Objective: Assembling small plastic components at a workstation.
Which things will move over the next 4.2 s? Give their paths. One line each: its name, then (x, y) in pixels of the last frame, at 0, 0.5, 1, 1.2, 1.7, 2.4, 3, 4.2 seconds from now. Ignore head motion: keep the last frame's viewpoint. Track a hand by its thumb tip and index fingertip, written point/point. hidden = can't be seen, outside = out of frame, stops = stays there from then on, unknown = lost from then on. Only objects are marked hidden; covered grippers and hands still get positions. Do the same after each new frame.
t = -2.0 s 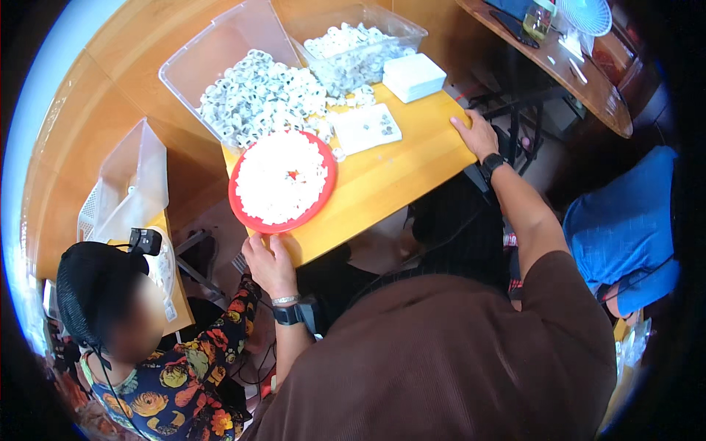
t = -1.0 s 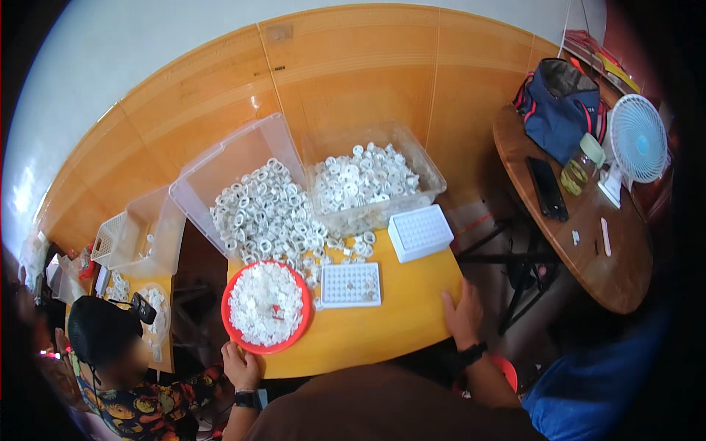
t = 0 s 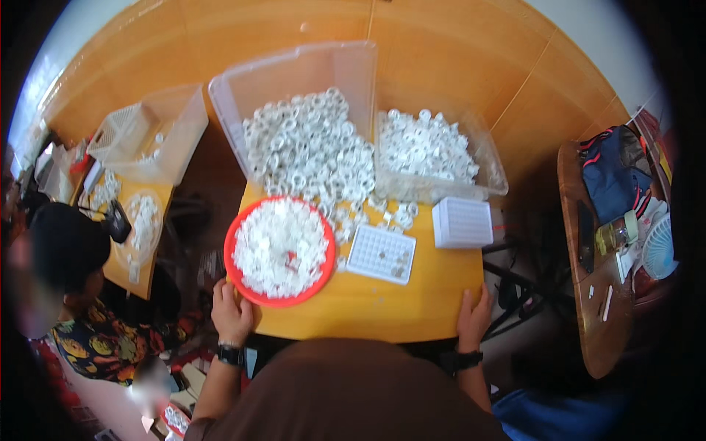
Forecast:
white round plastic housing: hidden hidden hidden (357, 223) (333, 281) (332, 301) (322, 306) (268, 301)
left hand: (243, 300)/(233, 284) (247, 299)/(236, 285) (224, 289)/(215, 273) (239, 272)/(237, 257) (323, 276)/(337, 270) (316, 297)/(341, 280) (304, 296)/(326, 290) (254, 297)/(270, 293)
right hand: (468, 293)/(484, 284) (413, 249)/(415, 239) (352, 235)/(352, 224) (354, 231)/(353, 214) (335, 292)/(329, 269) (333, 310)/(335, 291) (325, 316)/(327, 297) (382, 252)/(384, 250)

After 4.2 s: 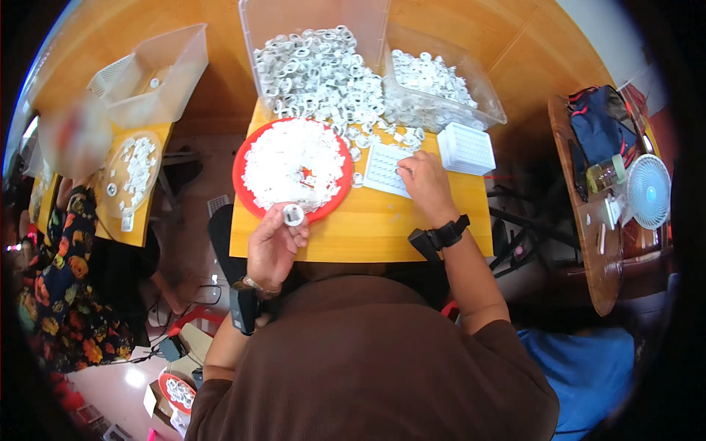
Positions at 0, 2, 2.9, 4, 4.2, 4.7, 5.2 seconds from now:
white round plastic housing: (293, 215) (321, 220) (320, 221) (351, 215) (349, 218) (355, 229) (355, 223)
silver button cell battery: hidden hidden hidden (363, 210) (357, 214) (356, 223) (356, 223)
left hand: (279, 210)/(296, 206) (306, 214)/(321, 213) (305, 214)/(321, 212) (334, 207)/(351, 206) (335, 210)/(348, 209) (345, 218)/(353, 218) (344, 214)/(354, 216)
right hand: (404, 171)/(405, 170) (419, 177)/(417, 171) (415, 182)/(413, 177) (373, 211)/(374, 207) (366, 218)/(368, 216) (365, 227)/(368, 224) (366, 223)/(373, 222)

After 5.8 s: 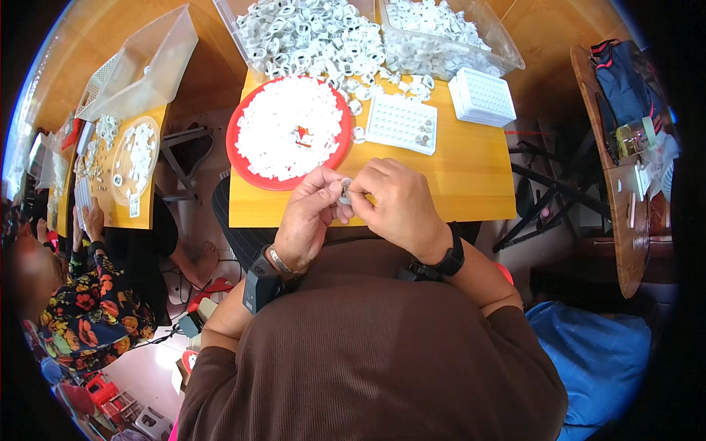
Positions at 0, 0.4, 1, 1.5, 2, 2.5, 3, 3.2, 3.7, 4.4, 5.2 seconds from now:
white round plastic housing: (345, 192) (350, 203) (337, 191) (332, 179) (346, 170) (352, 179) (350, 185) (348, 185) (349, 190) (349, 190) (286, 189)
silver button cell battery: (345, 192) (350, 199) (335, 191) (332, 179) hidden hidden hidden hidden hidden hidden hidden
silver button cell battery: hidden hidden hidden (402, 121) (349, 166) (352, 178) (349, 182) (347, 183) (348, 189) (349, 190) hidden
left hand: (335, 182)/(346, 183) (338, 189)/(347, 192) (317, 180)/(334, 183) (311, 171)/(331, 170) (327, 166)/(340, 161) (336, 172)/(352, 170) (339, 177)/(355, 177) (337, 178)/(353, 178) (333, 179)/(344, 181) (336, 182)/(344, 184) (267, 184)/(280, 184)
right hand: (358, 189)/(367, 191) (351, 200)/(363, 197) (422, 131)/(427, 131) (405, 126)/(409, 126) (360, 170)/(363, 163) (357, 180)/(361, 174) (357, 181)/(362, 182) (354, 183)/(361, 183) (355, 184)/(359, 185) (354, 190)/(358, 189) (308, 142)/(314, 141)

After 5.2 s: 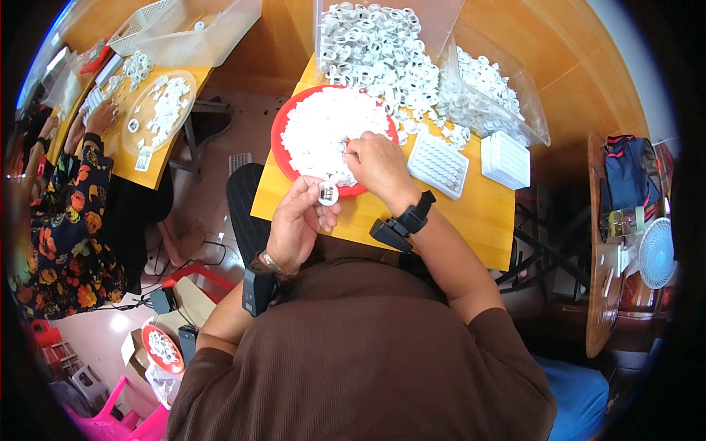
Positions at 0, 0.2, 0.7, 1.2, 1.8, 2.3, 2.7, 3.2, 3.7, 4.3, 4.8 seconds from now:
white round plastic housing: (328, 194) (327, 192) (359, 198) (362, 204) (360, 203) (364, 205) (367, 208) (375, 200) (377, 205) stops
small white plastic cover: hidden (350, 145) (368, 186) (377, 191) (385, 187) (366, 204) (369, 206) (375, 198) (377, 204) stops
left hand: (311, 184)/(322, 187) (310, 183)/(323, 186) (342, 185)/(356, 190) (348, 191)/(361, 197) (346, 190)/(359, 194) (351, 192)/(364, 195) (355, 193)/(364, 197) (364, 198)/(377, 191) (368, 215)/(382, 191) (367, 218)/(383, 186) (370, 222)/(385, 197)
right hand: (350, 156)/(355, 156) (355, 147)/(358, 146) (377, 190)/(374, 186) (387, 193)/(383, 183) (392, 190)/(388, 185) (375, 207)/(372, 201) (377, 206)/(380, 204) (384, 200)/(388, 192) (390, 201)/(393, 196) (388, 205)/(391, 196) (390, 208)/(393, 203)

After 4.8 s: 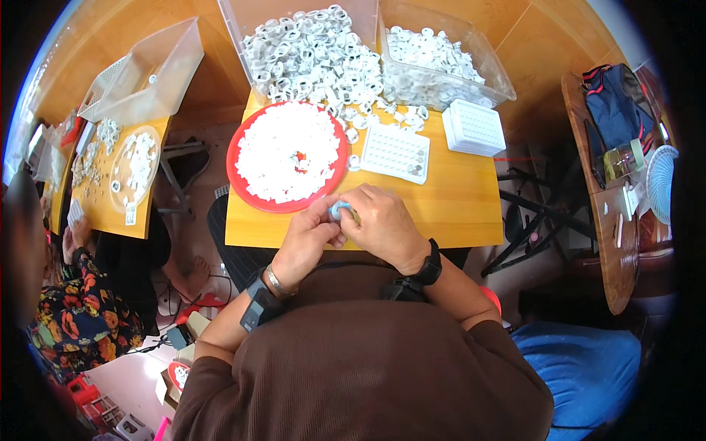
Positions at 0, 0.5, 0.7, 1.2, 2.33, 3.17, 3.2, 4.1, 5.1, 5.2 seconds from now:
small white plastic cover: (340, 207) (329, 207) (328, 215) hidden hidden hidden hidden hidden hidden hidden
white round plastic housing: hidden hidden hidden hidden (384, 116) (330, 202) (330, 202) (328, 205) (284, 217) (285, 217)
left hand: (332, 228)/(344, 199) (324, 213)/(334, 206) (320, 217)/(330, 212) (319, 214)/(329, 193) (315, 211)/(329, 202) (312, 196)/(331, 192) (311, 196)/(331, 192) (308, 197)/(324, 189) (269, 212)/(281, 212) (270, 212)/(281, 213)
right hand: (346, 209)/(349, 203) (339, 214)/(341, 206) (336, 218)/(338, 212) (421, 96)/(420, 93) (390, 123)/(392, 118) (337, 213)/(330, 188) (337, 213)/(329, 188) (334, 213)/(319, 190) (311, 177)/(312, 171) (329, 168)/(329, 162)

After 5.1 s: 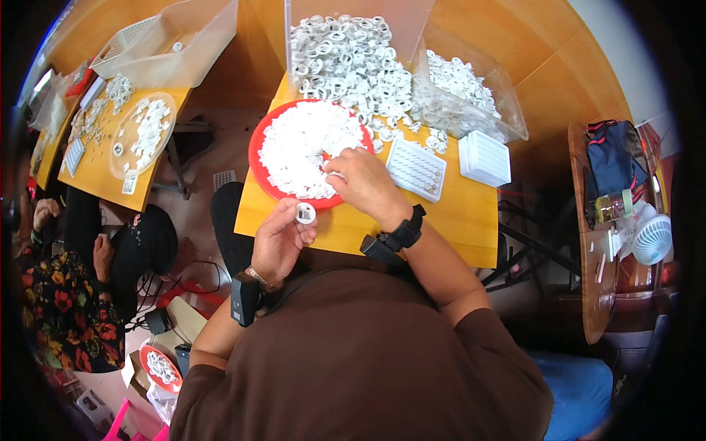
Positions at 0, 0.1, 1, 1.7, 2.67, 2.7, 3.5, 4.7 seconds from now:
white round plastic housing: (306, 213) (306, 213) (330, 212) (355, 211) (355, 211) (356, 213) (358, 223) (351, 217)
silver button cell battery: hidden hidden (436, 182) (369, 210) (361, 212) (361, 212) (359, 221) (351, 217)
left hand: (291, 205)/(303, 207) (291, 205)/(302, 208) (313, 202)/(324, 203) (339, 198)/(355, 200) (340, 201)/(347, 202) (342, 202)/(348, 204) (351, 209)/(356, 214) (338, 205)/(346, 209)
right hand: (335, 178)/(336, 172) (354, 173)/(354, 167) (437, 181)/(438, 181) (374, 212)/(372, 208) (372, 216)/(374, 214) (371, 216)/(373, 214) (369, 221)/(369, 219) (429, 180)/(430, 179)

